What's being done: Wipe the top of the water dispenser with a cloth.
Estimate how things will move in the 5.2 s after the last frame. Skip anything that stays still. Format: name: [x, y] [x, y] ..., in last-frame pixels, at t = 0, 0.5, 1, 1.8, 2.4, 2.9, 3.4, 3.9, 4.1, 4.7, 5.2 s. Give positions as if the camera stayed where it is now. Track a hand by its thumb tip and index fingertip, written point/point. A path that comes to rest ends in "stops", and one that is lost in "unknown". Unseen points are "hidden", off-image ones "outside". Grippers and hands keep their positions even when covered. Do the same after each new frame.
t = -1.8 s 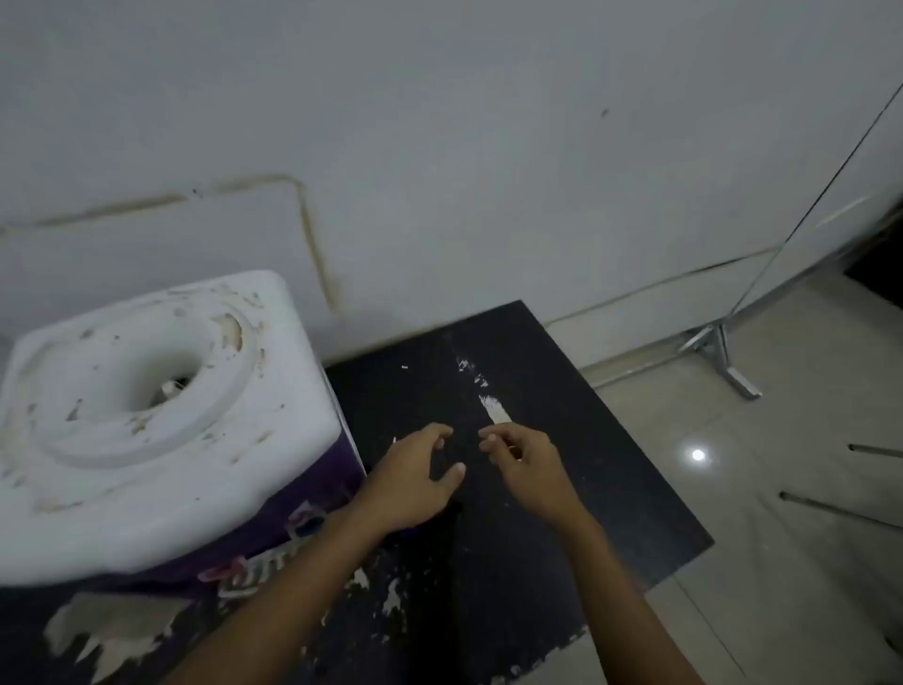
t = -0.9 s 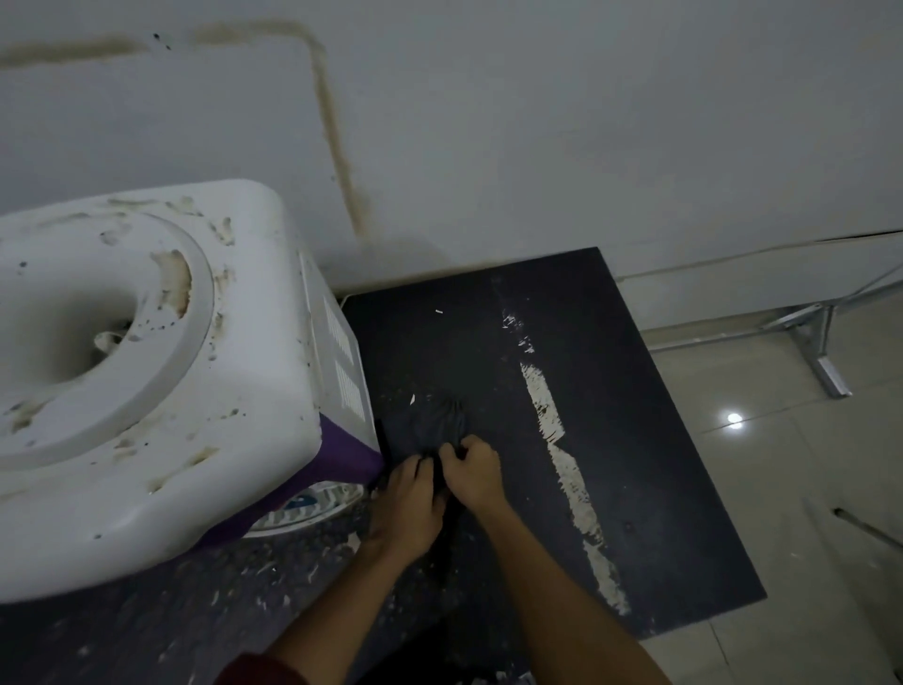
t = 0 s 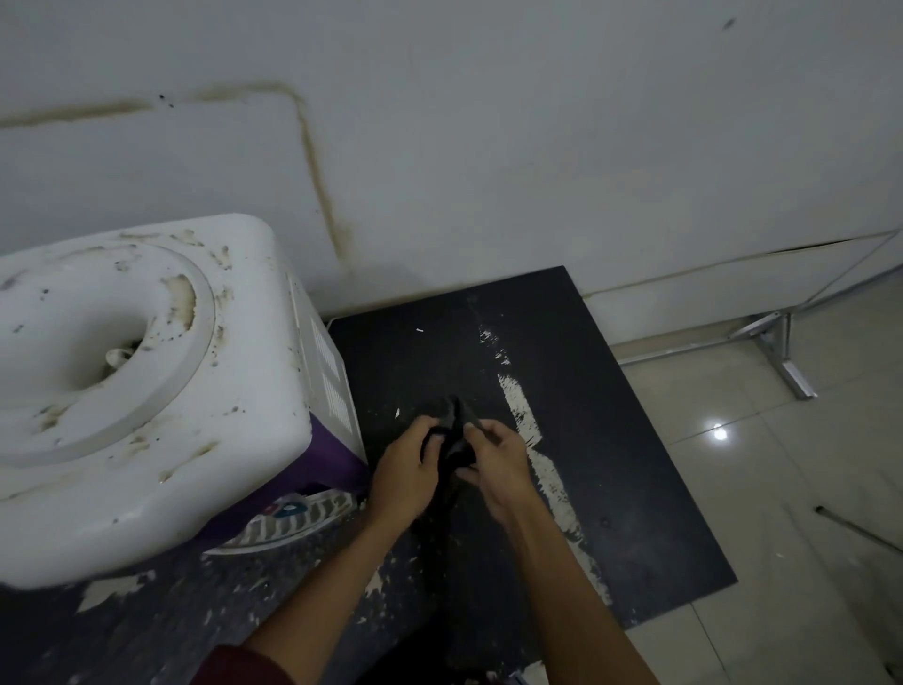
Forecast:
dark gray cloth: [451, 435] [465, 439] [478, 460] [511, 418] [491, 392] [365, 293] [270, 304] [186, 432] [167, 436] [125, 488] [227, 396]
left hand: [435, 432]/[447, 426] [428, 448]/[435, 436] [468, 432]/[466, 414] [491, 434]/[489, 373] [477, 403]/[454, 392] [340, 342]/[358, 291] [163, 392]/[195, 353] [129, 548]/[126, 528] [109, 574]/[48, 541] [86, 568]/[66, 541] [162, 518]/[169, 466]
right hand: [469, 425]/[461, 431] [480, 441]/[481, 426] [503, 432]/[489, 440] [508, 437]/[543, 358] [507, 374]/[519, 344] [390, 291]/[421, 300] [250, 322]/[248, 287] [177, 484]/[156, 433] [143, 481]/[134, 431] [117, 539]/[95, 484] [229, 432]/[202, 385]

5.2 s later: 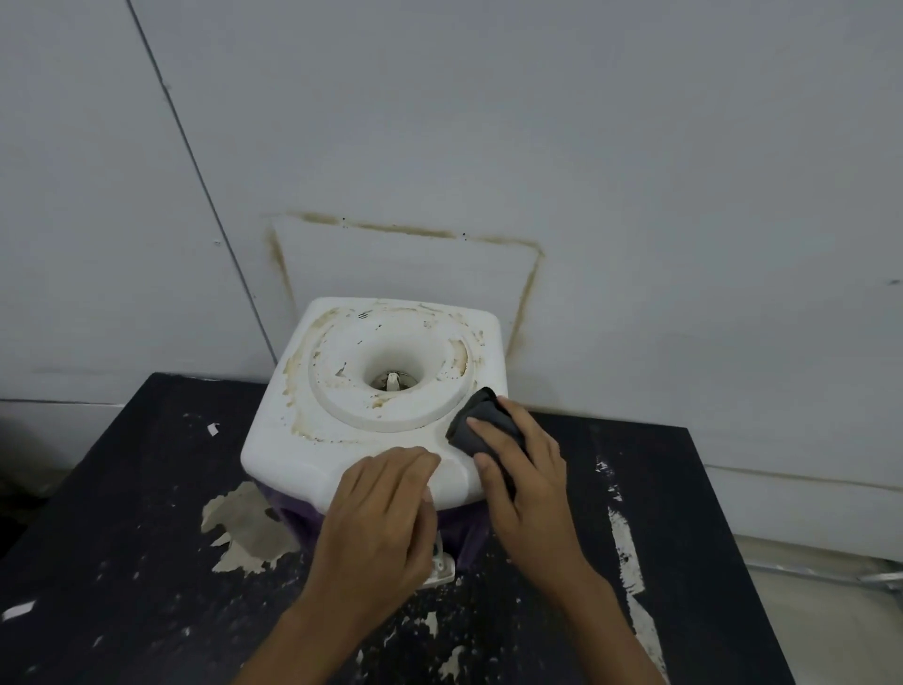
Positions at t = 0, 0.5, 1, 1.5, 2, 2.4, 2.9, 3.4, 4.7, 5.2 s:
dark gray cloth: [484, 429] [490, 403] [473, 441] [453, 436] [452, 403] [458, 393] [472, 368] [495, 413] [508, 438] [489, 409]
left hand: [425, 495]/[434, 462] [440, 506]/[437, 473] [437, 502]/[433, 475] [449, 512]/[430, 472] [459, 514]/[435, 473] [457, 498]/[436, 473] [442, 460]/[434, 481] [443, 462]/[432, 487] [436, 472]/[429, 494] [437, 473]/[431, 494]
right hand: [485, 453]/[474, 416] [489, 426]/[478, 393] [472, 465]/[456, 431] [446, 452]/[432, 425] [446, 422]/[430, 396] [459, 410]/[440, 385] [464, 378]/[451, 355] [484, 425]/[474, 396] [496, 450]/[479, 431] [476, 421]/[464, 403]

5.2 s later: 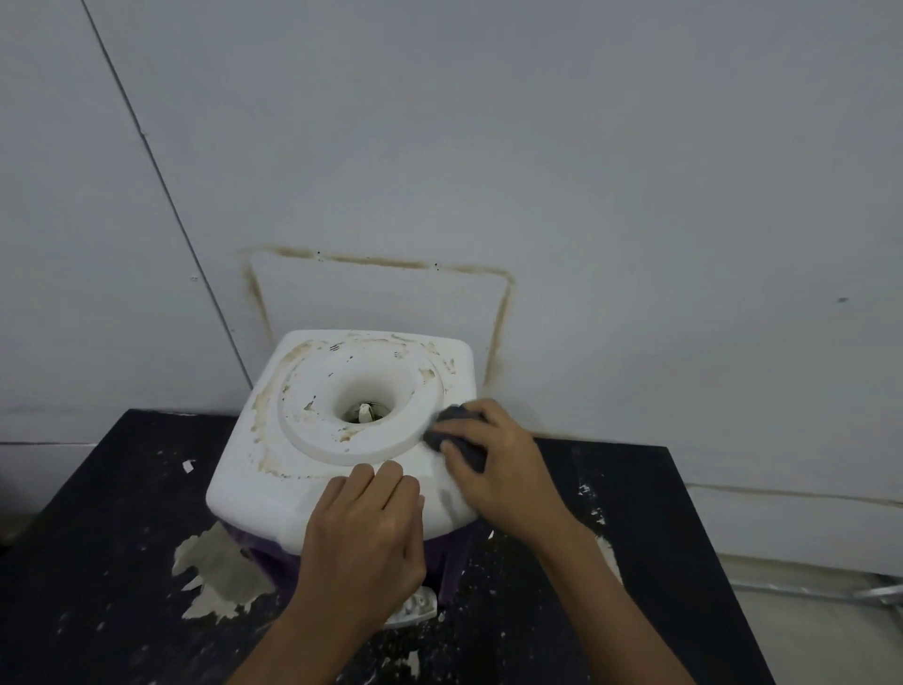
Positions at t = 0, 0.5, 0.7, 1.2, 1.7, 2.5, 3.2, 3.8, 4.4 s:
dark gray cloth: [457, 434] [477, 420] [459, 377] [480, 376] [444, 346] [450, 349] [456, 366] [434, 359] [439, 371]
left hand: [405, 501]/[398, 523] [406, 529]/[426, 491] [406, 538]/[424, 507] [403, 527]/[424, 504] [408, 521]/[426, 501] [411, 517]/[426, 497] [409, 518]/[427, 498] [408, 514]/[424, 494] [409, 511]/[426, 489]
right hand: [444, 447]/[432, 429] [465, 431]/[457, 409] [449, 385]/[442, 371] [473, 378]/[465, 368] [437, 353]/[426, 343] [448, 357]/[429, 347] [454, 371]/[436, 360] [433, 368]/[415, 360] [437, 382]/[417, 378]

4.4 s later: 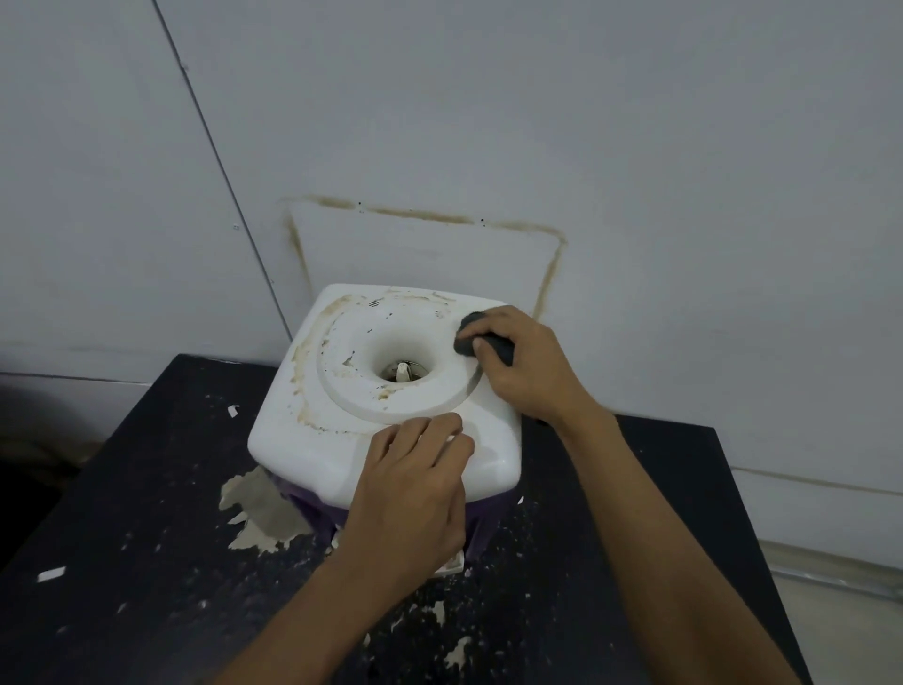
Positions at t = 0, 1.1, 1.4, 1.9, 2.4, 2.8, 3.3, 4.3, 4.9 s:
dark gray cloth: [483, 336] [498, 326] [497, 326] [508, 326] [513, 374] [500, 414] [442, 451] [314, 452] [264, 405]
left hand: [447, 479]/[463, 457] [449, 479]/[466, 457] [448, 476]/[465, 454] [447, 478]/[464, 457] [446, 470]/[464, 454] [448, 472]/[442, 472] [341, 500]/[344, 478] [250, 455]/[263, 443] [241, 465]/[261, 449]
right hand: [480, 347]/[460, 342] [492, 329]/[480, 319] [494, 346]/[485, 317] [515, 340]/[491, 325] [521, 393]/[496, 373] [492, 440]/[480, 405] [440, 472]/[422, 439] [308, 469]/[298, 443] [262, 431]/[251, 407]

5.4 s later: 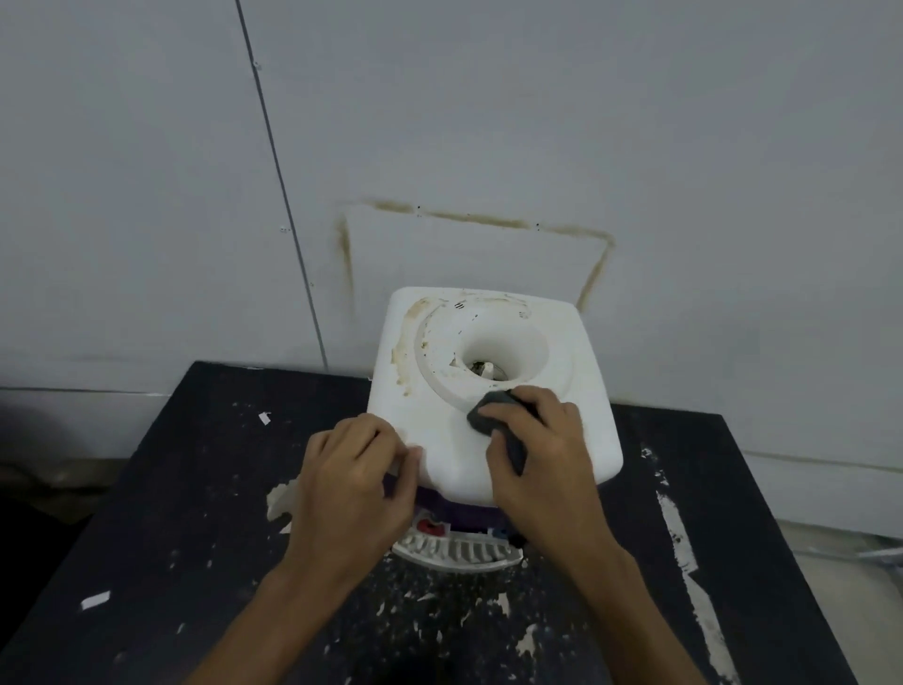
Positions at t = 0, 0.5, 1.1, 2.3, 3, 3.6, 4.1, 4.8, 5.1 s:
dark gray cloth: [499, 421] [483, 392] [506, 388] [414, 347] [424, 393] [424, 331] [414, 322] [418, 406] [431, 467]
left hand: [412, 452]/[397, 462] [453, 464]/[447, 457] [452, 462]/[447, 459] [451, 461]/[448, 453] [445, 453]/[432, 468] [440, 457]/[428, 468] [442, 454]/[427, 468] [411, 464]/[400, 472] [377, 437]/[375, 439]
right hand: [498, 436]/[483, 410] [485, 410]/[464, 391] [512, 400]/[492, 372] [425, 350]/[402, 333] [436, 399]/[408, 392] [433, 324]/[409, 315] [422, 316]/[404, 312] [428, 414]/[404, 395] [459, 481]/[427, 474]

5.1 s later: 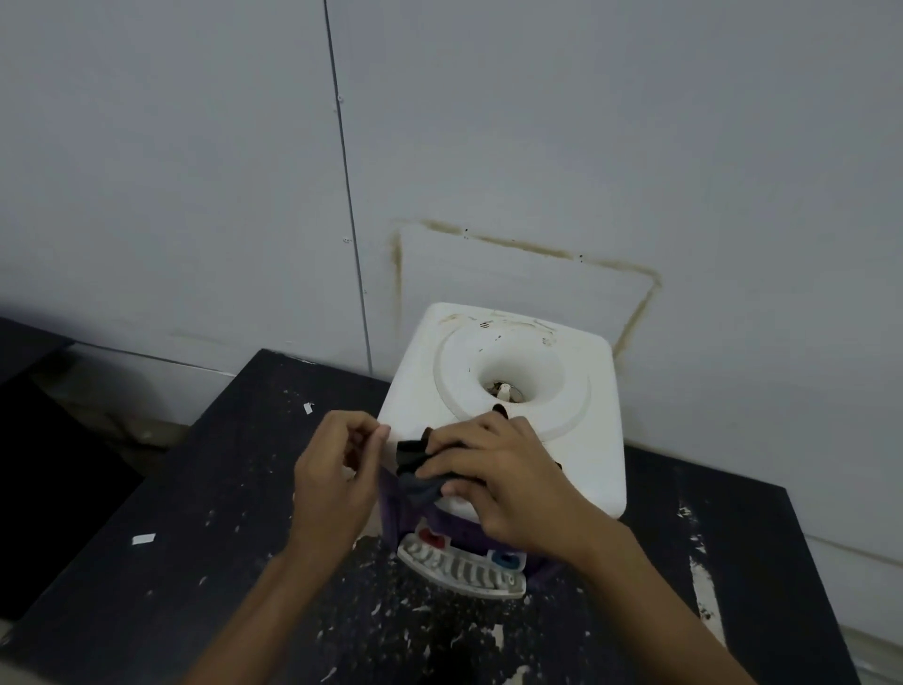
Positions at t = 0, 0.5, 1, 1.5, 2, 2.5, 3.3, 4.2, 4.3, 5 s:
dark gray cloth: [422, 468] [452, 435] [547, 459] [586, 434] [578, 357] [550, 328] [550, 322] [534, 323] [542, 316] [498, 305]
left hand: [381, 431]/[377, 432] [415, 405]/[394, 427] [490, 412]/[451, 443] [501, 422]/[470, 445] [524, 412]/[501, 422] [533, 410]/[505, 426] [533, 414]/[517, 413] [499, 462]/[511, 415] stops
right hand: [446, 485]/[417, 473] [464, 452]/[453, 428] [548, 483]/[551, 451] [583, 448]/[592, 417] [575, 359]/[575, 333] [548, 333]/[539, 315] [549, 327]/[542, 310] [535, 332]/[527, 317] [541, 322]/[539, 312] [504, 306]/[484, 297]

